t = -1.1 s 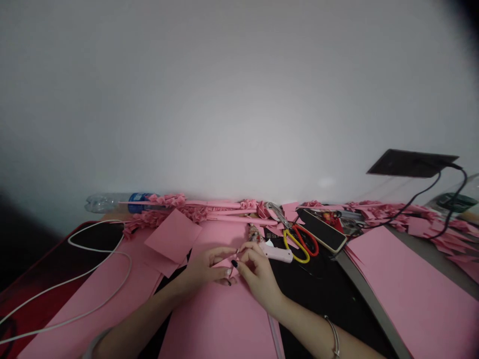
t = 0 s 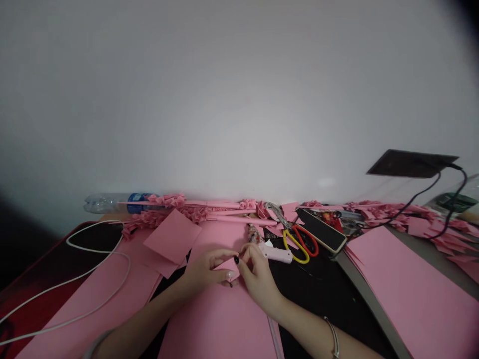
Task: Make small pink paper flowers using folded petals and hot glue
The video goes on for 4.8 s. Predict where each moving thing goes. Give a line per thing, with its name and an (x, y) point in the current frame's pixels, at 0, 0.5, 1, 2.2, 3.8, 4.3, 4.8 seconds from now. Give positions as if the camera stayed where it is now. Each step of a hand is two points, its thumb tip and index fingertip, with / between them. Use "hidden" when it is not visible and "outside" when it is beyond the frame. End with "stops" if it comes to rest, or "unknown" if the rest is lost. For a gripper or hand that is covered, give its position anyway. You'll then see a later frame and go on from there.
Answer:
left hand: (235, 275)/(240, 257) (236, 277)/(241, 259) (235, 271)/(236, 252) (235, 274)/(240, 261) (235, 268)/(236, 251) (231, 262)/(234, 249) (229, 261)/(230, 260)

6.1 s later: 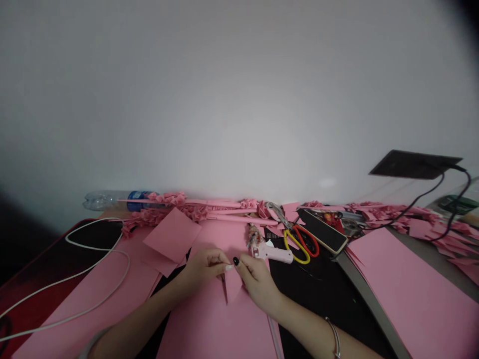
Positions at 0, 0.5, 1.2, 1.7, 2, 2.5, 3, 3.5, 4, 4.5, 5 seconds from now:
small folded pink paper: (232, 282) (232, 279) (231, 259) (233, 254) (233, 258) (233, 257) (230, 262) (227, 262) (227, 260) (228, 265) (228, 268)
left hand: (231, 266)/(225, 270) (231, 263)/(225, 267) (230, 258)/(220, 266) (234, 258)/(228, 251) (236, 264)/(239, 262) (233, 257)/(238, 261) (232, 255)/(236, 259) (229, 252)/(235, 256) (235, 269)/(238, 262) (234, 276)/(238, 256) (233, 280)/(238, 260)
right hand: (235, 260)/(247, 277) (232, 263)/(247, 281) (236, 258)/(238, 268) (242, 256)/(238, 258) (244, 259)/(236, 259) (243, 257)/(236, 251) (242, 265)/(226, 254) (241, 273)/(222, 255) (242, 266)/(229, 252) (234, 269)/(242, 278) (235, 269)/(241, 283)

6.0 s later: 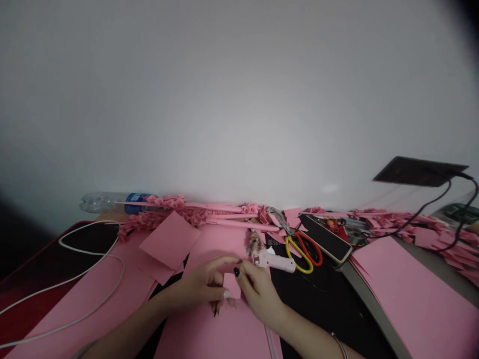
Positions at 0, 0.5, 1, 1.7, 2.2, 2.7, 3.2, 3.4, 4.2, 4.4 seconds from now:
small folded pink paper: (232, 285) (226, 271) (225, 273) (226, 276) (227, 274) (231, 276) (230, 279) (228, 277) stops
left hand: (232, 297)/(240, 263) (227, 259)/(229, 260) (224, 260)/(226, 269) (228, 266)/(231, 266) (225, 270)/(231, 265) (228, 274)/(232, 260) (233, 275)/(234, 273) (232, 271)/(232, 271) (231, 263)/(224, 262) (232, 266)/(223, 263)
right hand: (238, 272)/(245, 286) (238, 273)/(243, 287) (235, 279)/(233, 274) (237, 277)/(227, 271) (238, 274)/(228, 270) (244, 271)/(232, 267) (244, 272)/(233, 272) (243, 273)/(232, 273) (241, 280)/(223, 267) (244, 279)/(223, 265)

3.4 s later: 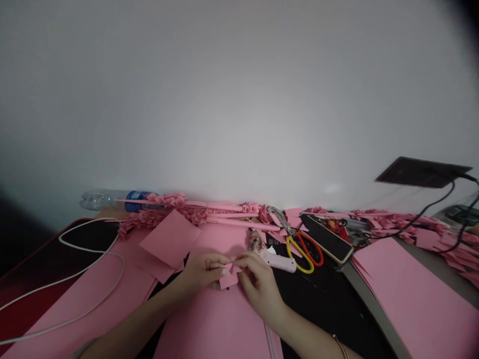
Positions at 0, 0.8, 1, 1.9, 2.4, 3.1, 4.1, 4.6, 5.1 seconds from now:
small folded pink paper: (229, 276) (226, 272) (226, 275) (228, 285) (229, 286) (228, 286) (230, 274) (230, 268) (229, 267)
left hand: (233, 271)/(233, 270) (232, 262)/(225, 261) (233, 265)/(224, 263) (232, 285)/(225, 274) (232, 287)/(226, 275) (233, 286)/(229, 275) (231, 272)/(231, 254) (227, 266)/(230, 252) (224, 272)/(233, 252)
right hand: (244, 273)/(233, 272) (242, 279)/(224, 266) (244, 279)/(224, 264) (239, 273)/(240, 286) (239, 274)/(237, 287) (240, 276)/(244, 289) (239, 272)/(238, 279) stops

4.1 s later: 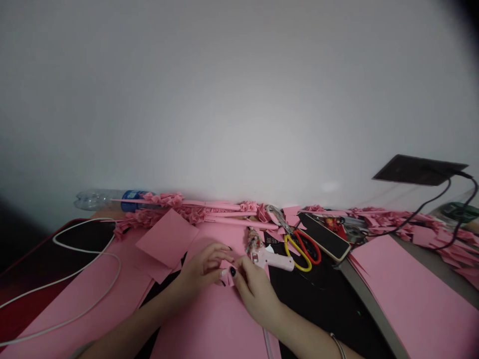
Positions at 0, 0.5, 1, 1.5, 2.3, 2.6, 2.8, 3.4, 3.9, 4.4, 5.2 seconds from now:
left hand: (228, 272)/(228, 253) (225, 265)/(227, 252) (221, 271)/(231, 251) (217, 273)/(228, 251) (220, 266)/(218, 261) (221, 264)/(219, 265) (222, 264)/(221, 260) (226, 258)/(224, 282) (231, 268)/(228, 286) (230, 270)/(229, 285) (230, 274)/(230, 287)

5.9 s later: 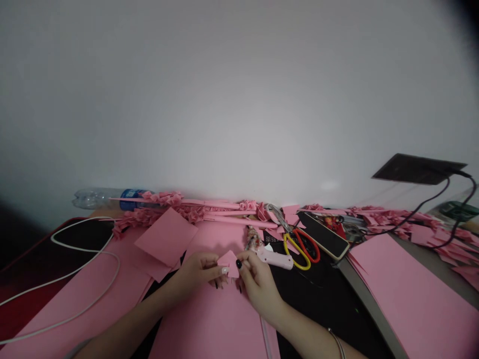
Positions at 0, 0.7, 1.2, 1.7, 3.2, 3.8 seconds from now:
right hand: (237, 265)/(235, 267) (238, 263)/(236, 267) (239, 264)/(236, 267) (238, 265)/(235, 267) (236, 264)/(236, 270) (234, 269)/(239, 279)

